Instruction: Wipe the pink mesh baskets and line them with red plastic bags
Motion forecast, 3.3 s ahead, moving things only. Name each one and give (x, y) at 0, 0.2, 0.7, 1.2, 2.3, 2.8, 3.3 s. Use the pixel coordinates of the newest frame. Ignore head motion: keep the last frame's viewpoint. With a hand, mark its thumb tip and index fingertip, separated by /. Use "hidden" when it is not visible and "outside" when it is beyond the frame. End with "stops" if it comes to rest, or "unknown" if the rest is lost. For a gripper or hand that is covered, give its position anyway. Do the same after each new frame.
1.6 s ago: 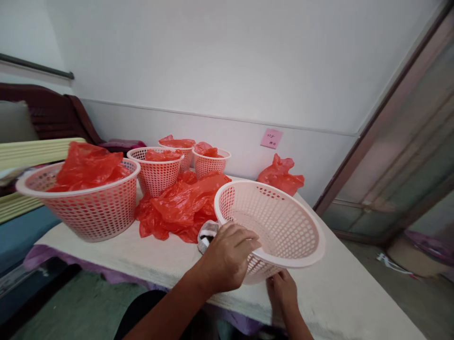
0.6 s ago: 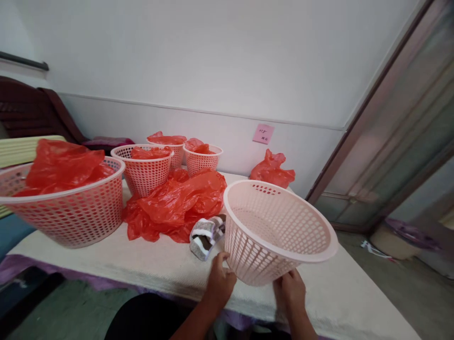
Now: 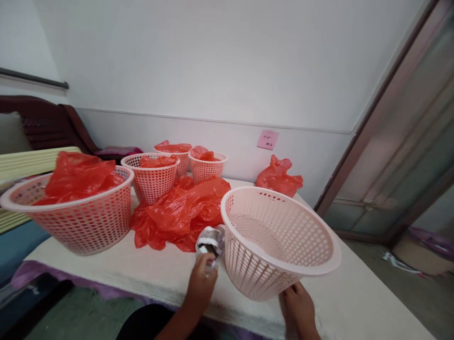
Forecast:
left hand: (213, 264)/(216, 257) (194, 231)/(192, 218) (178, 235)/(173, 218) (161, 218)/(162, 216) (149, 257)/(150, 245) (156, 272)/(155, 269) (175, 212)/(181, 217)

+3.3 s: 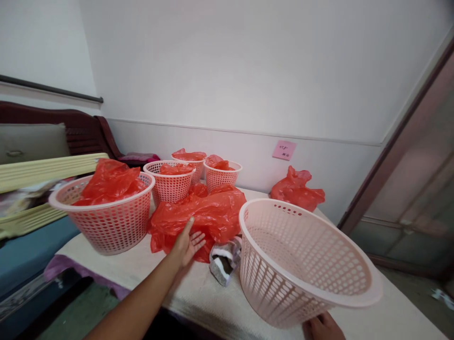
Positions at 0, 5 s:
red plastic bag: (197, 218) (193, 266)
left hand: (192, 220)/(198, 225) (182, 277)/(185, 272)

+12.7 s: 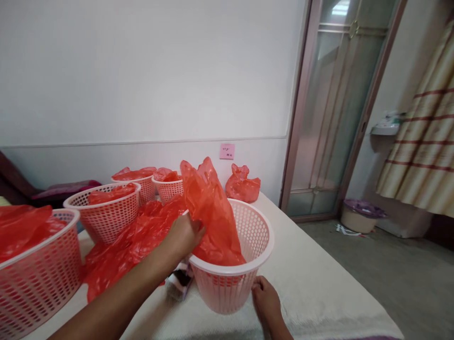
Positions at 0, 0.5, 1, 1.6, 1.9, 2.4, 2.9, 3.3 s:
red plastic bag: (211, 217) (216, 223) (220, 229) (223, 226) (222, 224) (222, 219) stops
right hand: (256, 284)/(250, 285) (255, 284)/(250, 284) (255, 284)/(250, 284) (255, 284)/(249, 285) (254, 283)/(249, 285) (250, 279)/(245, 280) (251, 287)/(247, 284) (253, 294)/(248, 283)

